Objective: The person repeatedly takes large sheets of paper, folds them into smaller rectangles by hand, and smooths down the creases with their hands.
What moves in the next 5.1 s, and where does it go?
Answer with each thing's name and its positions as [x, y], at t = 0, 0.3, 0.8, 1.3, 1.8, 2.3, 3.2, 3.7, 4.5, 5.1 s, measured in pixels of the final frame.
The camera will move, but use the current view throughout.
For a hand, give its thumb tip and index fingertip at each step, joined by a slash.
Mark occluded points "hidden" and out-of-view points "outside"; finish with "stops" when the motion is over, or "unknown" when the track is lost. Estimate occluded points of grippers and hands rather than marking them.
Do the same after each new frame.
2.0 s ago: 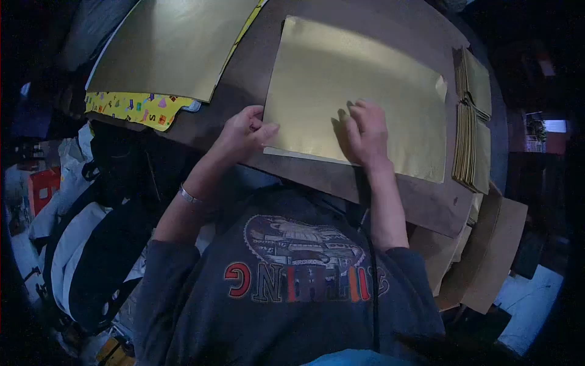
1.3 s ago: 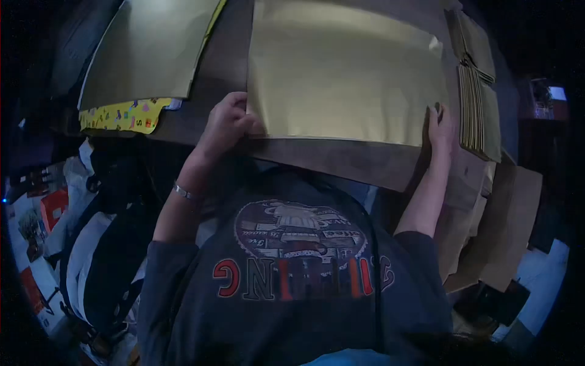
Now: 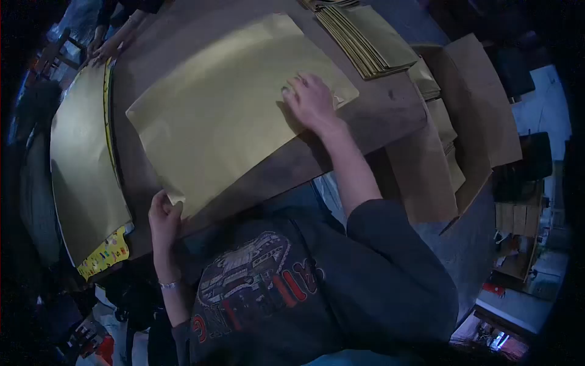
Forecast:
large gold paper sheet: [233, 105] [233, 106] [232, 107] [235, 104] [231, 102] [222, 106] [206, 116] [197, 91] [103, 107] [150, 96]
left hand: [177, 204]/[168, 191] [176, 204]/[169, 191] [175, 204]/[168, 191] [174, 203]/[164, 188] [186, 187]/[177, 171] [190, 176]/[179, 157] [137, 119]/[138, 114] [96, 112]/[95, 92] [23, 192]/[20, 173] [64, 162]/[63, 147]
right hand: [287, 94]/[291, 83] [344, 79]/[342, 72] [334, 99]/[328, 95] [316, 117]/[313, 107] [280, 108]/[278, 89] [231, 48]/[232, 34] [273, 21]/[285, 11] [307, 20]/[307, 17] outside outside

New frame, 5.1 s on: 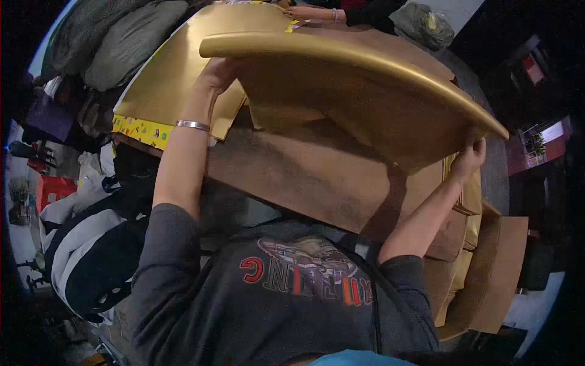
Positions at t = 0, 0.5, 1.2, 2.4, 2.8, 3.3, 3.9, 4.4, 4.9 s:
large gold paper sheet: [352, 96] [362, 93] [359, 113] [419, 84] [444, 110] [439, 118] [406, 133] [403, 125] [408, 120]
left hand: [243, 47]/[245, 37] [259, 48]/[263, 36] [225, 39]/[228, 33] outside outside outside outside outside [307, 6]/outside
right hand: [471, 130]/[475, 123] [472, 134]/[477, 129] [466, 139]/[470, 135] [491, 42]/[499, 28] [505, 227]/[514, 204] [477, 237]/[482, 197] [555, 129]/[552, 113] unknown

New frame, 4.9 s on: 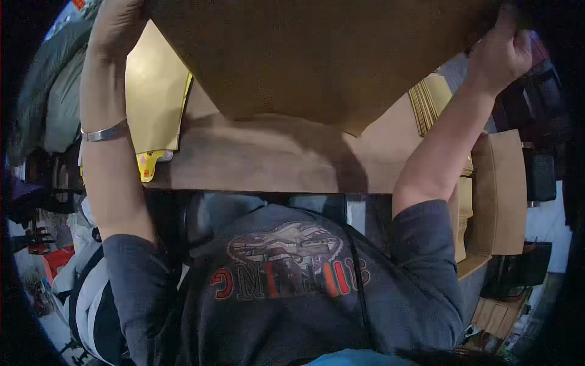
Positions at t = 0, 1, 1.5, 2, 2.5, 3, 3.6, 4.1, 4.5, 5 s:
large gold paper sheet: [315, 50] [272, 42] [312, 101] [302, 130] [301, 120] [309, 118] [309, 121] [307, 118] [305, 127] [305, 127]

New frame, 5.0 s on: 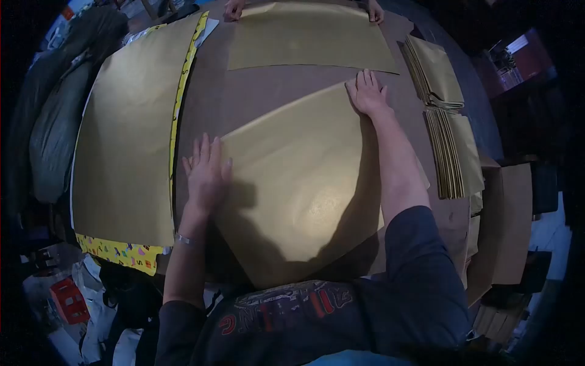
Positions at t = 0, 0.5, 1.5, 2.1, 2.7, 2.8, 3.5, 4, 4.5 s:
large gold paper sheet: [311, 178] [311, 178] [312, 172] [315, 171] [294, 160] [293, 172] [313, 192] [308, 173] [308, 174]
left hand: [227, 163]/[215, 140] [216, 152]/[203, 135] [203, 143]/[200, 138] [205, 161]/[201, 164] [176, 187]/[192, 172] [178, 212]/[190, 193] [235, 247]/[238, 238] [235, 227]/[229, 213] [237, 229]/[226, 209]
right hand: [346, 83]/[360, 71] [215, 156]/[213, 130] [234, 160]/[236, 131] [302, 291]/[295, 258] [331, 262]/[327, 251] [352, 252]/[349, 244] [401, 237]/[399, 231] [392, 207]/[393, 209] [392, 201]/[392, 207]

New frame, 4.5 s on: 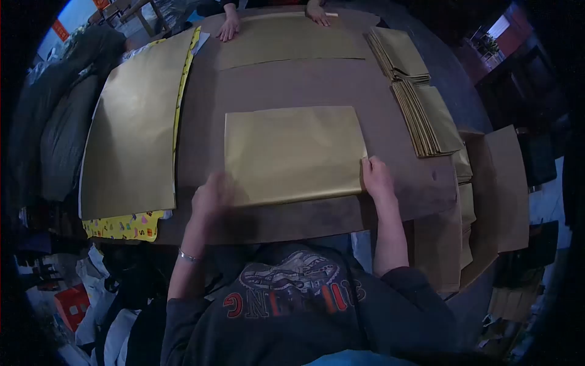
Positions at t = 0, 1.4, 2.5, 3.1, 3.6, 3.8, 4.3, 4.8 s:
left hand: [229, 191]/[219, 175] [261, 146]/[252, 125] [285, 182]/[274, 160] [223, 195]/[216, 176] [244, 224]/[247, 206] [246, 225]/[248, 206] [233, 213]/[237, 203] [215, 178]/[194, 144]
right hand: [366, 158]/[368, 167] [314, 152]/[325, 133] [324, 180]/[331, 155] [327, 179]/[335, 155] [324, 184]/[332, 158] [253, 228]/[251, 195] [357, 200]/[374, 176] [307, 186]/[301, 177]

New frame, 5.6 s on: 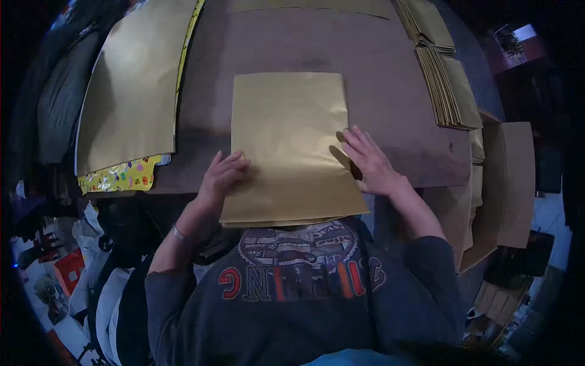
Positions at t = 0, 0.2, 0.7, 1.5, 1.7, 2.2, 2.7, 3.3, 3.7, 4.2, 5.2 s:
large gold paper sheet: [291, 151] [290, 149] [291, 148] [291, 130] [293, 114] stops
left hand: [236, 179]/[242, 177] [234, 177]/[241, 174] [240, 177]/[245, 167] [236, 141]/[234, 126] [243, 136]/[230, 114] [244, 135]/[235, 119] [259, 131]/[256, 112] [302, 115]/[298, 91] [301, 114]/[299, 90] [302, 112]/[298, 88] [343, 183]/[355, 149]
right hand: [349, 177]/[340, 146] [347, 170]/[337, 147] [348, 167]/[346, 156] [352, 141]/[358, 122] [350, 136]/[356, 120] [349, 138]/[349, 133] [349, 136]/[349, 134] [354, 127]/[357, 125] [295, 123]/[305, 94] [315, 108]/[321, 83] [326, 89]/[332, 67]

